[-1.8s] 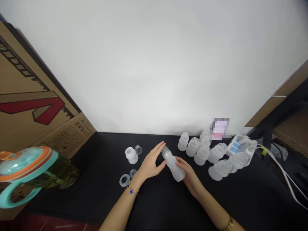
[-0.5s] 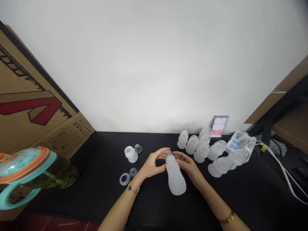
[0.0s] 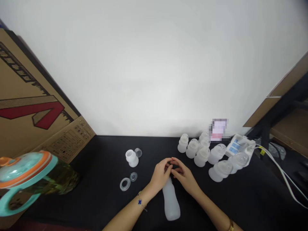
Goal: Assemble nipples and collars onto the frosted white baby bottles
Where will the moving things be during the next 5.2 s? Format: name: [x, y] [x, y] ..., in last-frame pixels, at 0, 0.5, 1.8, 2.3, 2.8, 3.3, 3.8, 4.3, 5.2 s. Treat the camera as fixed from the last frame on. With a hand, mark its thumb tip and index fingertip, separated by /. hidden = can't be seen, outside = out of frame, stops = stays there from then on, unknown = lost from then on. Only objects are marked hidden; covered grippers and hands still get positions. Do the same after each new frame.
capped frosted white baby bottle: [170, 198] [169, 198] [172, 172] [172, 173] [172, 173] [174, 169] [172, 173] stops
left hand: [172, 165]/[174, 159] [167, 163]/[164, 168] [179, 174]/[173, 152] [178, 174]/[174, 152] [180, 177]/[173, 151] [174, 174]/[176, 155] [179, 174]/[173, 151] [180, 174]/[173, 152] [180, 176]/[174, 155]
right hand: [172, 169]/[171, 158] [166, 184]/[166, 166] [178, 166]/[179, 150] [181, 162]/[179, 150] [180, 163]/[180, 152] [177, 164]/[181, 155] [178, 164]/[179, 150] [177, 166]/[179, 150] [178, 167]/[178, 151]

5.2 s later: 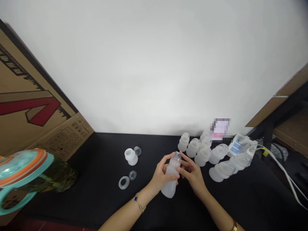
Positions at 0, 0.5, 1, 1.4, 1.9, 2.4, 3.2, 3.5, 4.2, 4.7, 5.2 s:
capped frosted white baby bottle: [172, 175] [170, 173] [169, 171] [170, 172] [170, 173] [170, 173] [170, 166] [171, 162] [174, 157] [182, 155] [184, 155]
left hand: [180, 177]/[174, 154] [177, 171]/[171, 152] [175, 167]/[168, 150] [175, 169]/[169, 151] [176, 170]/[170, 155] [176, 170]/[169, 158] [174, 165]/[168, 149] [172, 161]/[167, 146] [173, 164]/[170, 148] [179, 171]/[178, 154] [180, 170]/[179, 156]
right hand: [178, 167]/[179, 151] [173, 180]/[178, 150] [166, 197]/[174, 155] [168, 194]/[175, 157] [170, 192]/[174, 158] [172, 191]/[174, 159] [175, 180]/[174, 155] [178, 176]/[170, 157] [178, 169]/[169, 157] [182, 167]/[176, 152] [182, 170]/[175, 156]

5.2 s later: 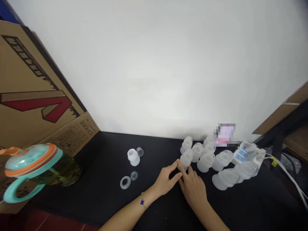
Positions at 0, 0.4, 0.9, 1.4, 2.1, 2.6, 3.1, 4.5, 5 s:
clear silicone nipple: [134, 175] [134, 175] [134, 175] [134, 175] hidden hidden [173, 177] [178, 171] [179, 170]
translucent collar ring: [125, 182] [125, 182] [125, 182] [125, 182] [125, 182] [125, 182] hidden [162, 166] [163, 165]
left hand: [181, 174]/[182, 160] [183, 175]/[184, 161] [181, 175]/[181, 163] [159, 154]/[160, 148] [134, 174]/[139, 169] [165, 181]/[173, 176] [138, 179]/[140, 166] [163, 157]/[166, 158] [161, 160]/[166, 155]
right hand: [184, 174]/[177, 160] [182, 176]/[178, 162] [180, 175]/[179, 163] [178, 174]/[179, 163] [170, 178]/[168, 170] [172, 171]/[164, 176] [176, 169]/[168, 168] [179, 168]/[174, 163] [180, 171]/[175, 163]

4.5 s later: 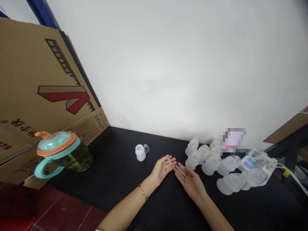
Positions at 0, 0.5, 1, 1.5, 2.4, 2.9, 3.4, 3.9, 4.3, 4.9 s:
clear silicone nipple: [182, 171] [183, 170] [183, 170] [182, 170] [183, 171] [182, 170] [180, 169] [175, 167] stops
translucent collar ring: [167, 164] [168, 163] [168, 162] [168, 161] [169, 158] [171, 158] [172, 158] [174, 159] [178, 165] [177, 167]
left hand: [168, 155]/[171, 157] [166, 158]/[171, 154] [166, 161]/[170, 153] [169, 167]/[170, 155] [166, 152]/[172, 158] [167, 154]/[176, 159] [170, 156]/[175, 157] [176, 163]/[174, 154] [179, 171]/[179, 160] [178, 173]/[180, 162]
right hand: [183, 168]/[179, 163] [184, 171]/[180, 163] [184, 174]/[180, 162] [183, 172]/[180, 162] [184, 163]/[184, 174] [183, 163]/[184, 175] [181, 165]/[178, 169] [181, 170]/[177, 163] [185, 165]/[178, 163] [185, 165]/[179, 161]

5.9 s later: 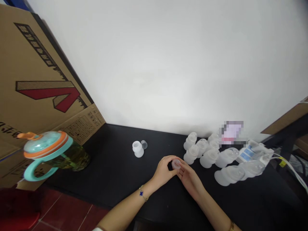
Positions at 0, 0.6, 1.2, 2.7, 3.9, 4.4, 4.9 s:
clear silicone nipple: [176, 164] [176, 165] [176, 165] [175, 166] [177, 162] [176, 159] [176, 157]
left hand: [177, 169]/[179, 159] [179, 166]/[180, 160] [178, 165]/[181, 162] [178, 162]/[180, 161] [174, 157]/[173, 151] [177, 162]/[175, 157] [178, 161]/[173, 159]

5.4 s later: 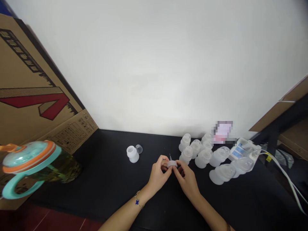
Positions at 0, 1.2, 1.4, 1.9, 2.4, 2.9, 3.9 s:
clear silicone nipple: [171, 160] [172, 163] [172, 163] [173, 161] [174, 169] [174, 169] [176, 175]
translucent collar ring: [172, 164] [172, 166] [172, 166] [172, 165] [173, 171] [174, 171] [175, 176]
left hand: [173, 166]/[170, 163] [170, 169]/[170, 165] [170, 169]/[170, 165] [170, 167]/[171, 162] [171, 169]/[175, 164] [171, 169]/[174, 164] [173, 174]/[175, 169]
right hand: [174, 167]/[173, 164] [173, 168]/[173, 168] [174, 168]/[173, 169] [175, 168]/[173, 166] [175, 170]/[172, 165] [177, 171]/[173, 164] [176, 176]/[172, 169]

